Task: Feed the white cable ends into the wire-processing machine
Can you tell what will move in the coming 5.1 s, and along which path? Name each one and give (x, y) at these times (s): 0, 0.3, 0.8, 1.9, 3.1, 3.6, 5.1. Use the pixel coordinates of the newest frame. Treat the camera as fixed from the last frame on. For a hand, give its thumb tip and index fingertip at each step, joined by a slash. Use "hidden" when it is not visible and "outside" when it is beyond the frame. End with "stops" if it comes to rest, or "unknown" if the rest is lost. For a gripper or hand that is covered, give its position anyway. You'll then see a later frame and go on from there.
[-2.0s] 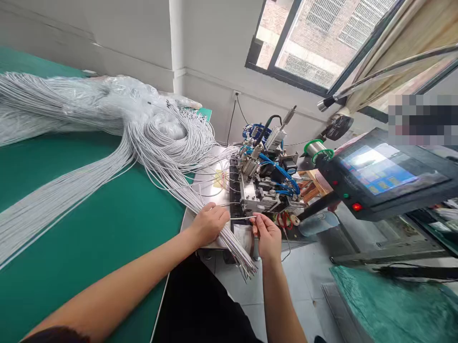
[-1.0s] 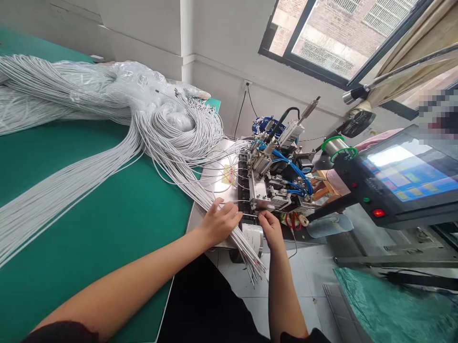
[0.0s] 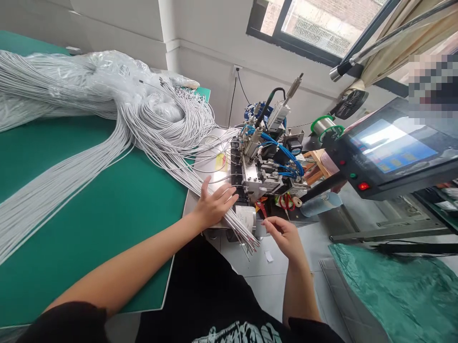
white cable: hidden hidden (253, 221) (245, 205) (242, 198) (236, 186) hidden
left hand: (228, 199)/(238, 198) (232, 203)/(240, 202) (234, 210)/(245, 209) (231, 202)/(229, 207) (226, 202)/(232, 200) (225, 202)/(228, 195) (231, 203)/(231, 207)
right hand: (266, 222)/(263, 227) (255, 242)/(252, 245) (265, 222)/(265, 226) (261, 200)/(257, 198) (252, 197)/(255, 204) (258, 203)/(258, 208) (260, 204)/(260, 208)

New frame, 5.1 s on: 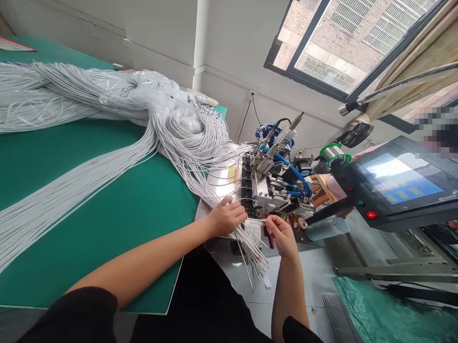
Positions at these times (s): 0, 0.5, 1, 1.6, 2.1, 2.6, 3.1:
white cable: (255, 220) (256, 214) (251, 211) (249, 208) hidden hidden hidden
white cable: hidden hidden hidden hidden hidden (262, 233) (255, 220)
left hand: (241, 215)/(240, 219) (240, 214)/(247, 214) (237, 211)/(241, 211) (234, 213)/(241, 210) (239, 210)/(247, 209) (241, 216)/(248, 218) (246, 219)/(241, 219)
right hand: (268, 220)/(267, 223) (265, 213)/(263, 217) (260, 213)/(262, 219) (262, 218)/(261, 224) (272, 246)/(268, 251) (275, 239)/(273, 244) (273, 219)/(267, 216)

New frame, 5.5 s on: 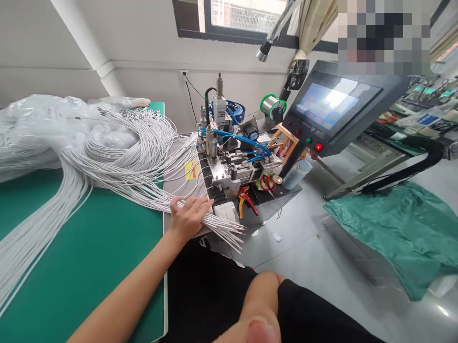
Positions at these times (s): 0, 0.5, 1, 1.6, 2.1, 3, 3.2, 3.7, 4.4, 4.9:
white cable: hidden hidden hidden (230, 203) (221, 198) (222, 197) (220, 198) (217, 197) (217, 197) (210, 187)
left hand: (205, 207)/(213, 202) (212, 212)/(218, 207) (214, 213)/(219, 206) (214, 214)/(222, 206) (199, 207)/(211, 201) (203, 209)/(215, 204) (201, 208)/(212, 202) (199, 206)/(207, 202) stops

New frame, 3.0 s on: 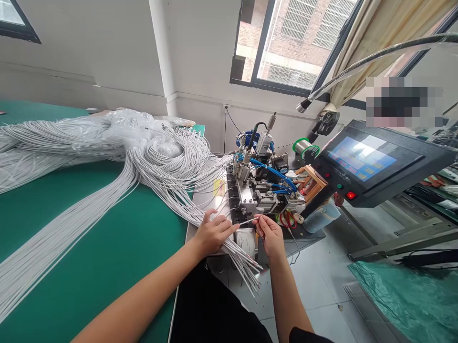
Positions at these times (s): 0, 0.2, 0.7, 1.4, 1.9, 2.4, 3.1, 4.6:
white cable: (246, 222) (244, 222) (240, 220) (240, 220) (235, 208) hidden hidden hidden
white cable: hidden hidden hidden hidden hidden (243, 230) (246, 223) (235, 208)
left hand: (227, 229)/(238, 226) (225, 226)/(236, 224) (223, 225)/(230, 223) (222, 225)/(229, 224) (221, 226)/(229, 222) (225, 224)/(235, 222) (227, 226)/(238, 223) (225, 225)/(232, 219)
right hand: (260, 218)/(255, 216) (256, 221)/(253, 221) (251, 219)/(252, 225) (250, 218)/(253, 225) (258, 231)/(259, 239) (256, 232)/(255, 236) (255, 217)/(253, 222) (254, 249)/(255, 254)

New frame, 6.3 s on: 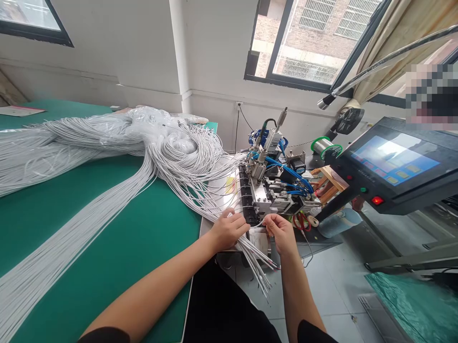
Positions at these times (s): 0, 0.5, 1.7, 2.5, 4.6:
white cable: (256, 225) (255, 219) (249, 207) hidden hidden
white cable: hidden hidden hidden (260, 229) (254, 219)
left hand: (242, 226)/(246, 229) (239, 222)/(249, 219) (240, 221)/(247, 212) (243, 226)/(252, 223) (236, 225)/(244, 221)
right hand: (267, 217)/(265, 222) (264, 217)/(265, 223) (274, 228)/(274, 236) (271, 229)/(271, 234) (263, 218)/(263, 226)

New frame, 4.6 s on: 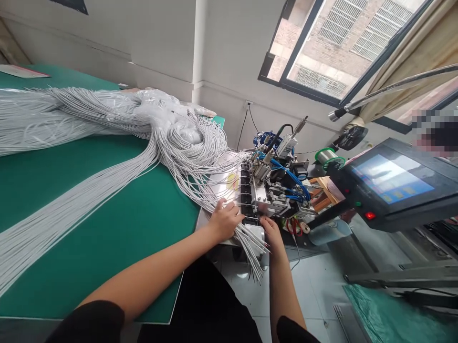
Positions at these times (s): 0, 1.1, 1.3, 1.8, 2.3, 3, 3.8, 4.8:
white cable: hidden (258, 231) (258, 226) (256, 220) (252, 218) (248, 215) hidden hidden
left hand: (233, 221)/(241, 218) (237, 220)/(251, 222) (239, 222)/(250, 222) (237, 220)/(247, 219) (234, 221)/(244, 217) (233, 222)/(241, 217) (245, 223)/(241, 225) (235, 218)/(244, 215)
right hand: (260, 217)/(259, 225) (269, 236)/(268, 239) (270, 225)/(269, 229) (262, 218)/(262, 223) (261, 218)/(262, 224) (267, 243)/(268, 253) (270, 220)/(267, 221) (261, 217)/(260, 222)

